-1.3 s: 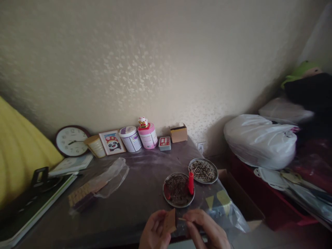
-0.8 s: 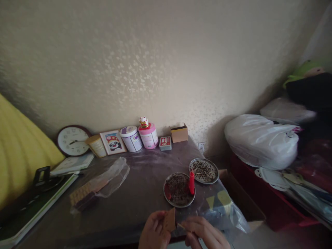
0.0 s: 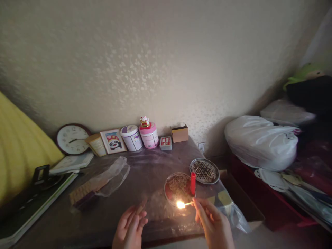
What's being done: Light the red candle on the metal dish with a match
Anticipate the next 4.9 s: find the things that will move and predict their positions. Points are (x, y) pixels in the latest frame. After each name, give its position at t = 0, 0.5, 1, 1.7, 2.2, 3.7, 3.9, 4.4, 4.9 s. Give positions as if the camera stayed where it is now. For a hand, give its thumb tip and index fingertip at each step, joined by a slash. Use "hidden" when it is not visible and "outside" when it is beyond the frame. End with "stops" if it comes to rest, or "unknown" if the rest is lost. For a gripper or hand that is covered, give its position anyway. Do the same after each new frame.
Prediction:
wooden matchstick: (187, 204) (192, 203) (189, 204) (190, 207) (190, 211) (191, 211) (191, 211) stops
right hand: (194, 203)/(193, 208) (197, 200)/(196, 211) (196, 201)/(196, 209) (197, 200)/(195, 207) (195, 203)/(195, 213) (195, 204)/(196, 214) (195, 204)/(196, 214) (197, 204)/(197, 214) (198, 201)/(199, 212)

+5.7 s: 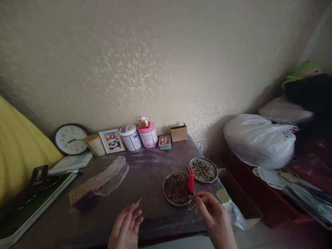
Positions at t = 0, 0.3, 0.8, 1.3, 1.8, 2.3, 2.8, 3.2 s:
wooden matchstick: (192, 207) (193, 207) (193, 207) (194, 206) (194, 205) (194, 202) (192, 200) (193, 193)
right hand: (197, 196)/(197, 209) (197, 196)/(197, 208) (196, 195)/(196, 207) (196, 195)/(195, 207) (195, 194)/(194, 205) (198, 192)/(194, 200) (196, 192)/(194, 199) (198, 186)/(197, 196)

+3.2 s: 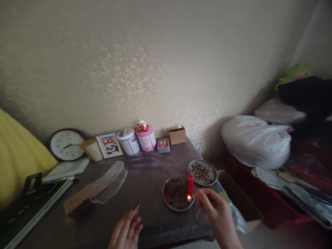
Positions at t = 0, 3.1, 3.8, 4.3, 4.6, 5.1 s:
wooden matchstick: (193, 198) (179, 191) (171, 200) stops
right hand: (198, 190)/(197, 200) (182, 194)/(181, 197) (176, 200)/(173, 205) stops

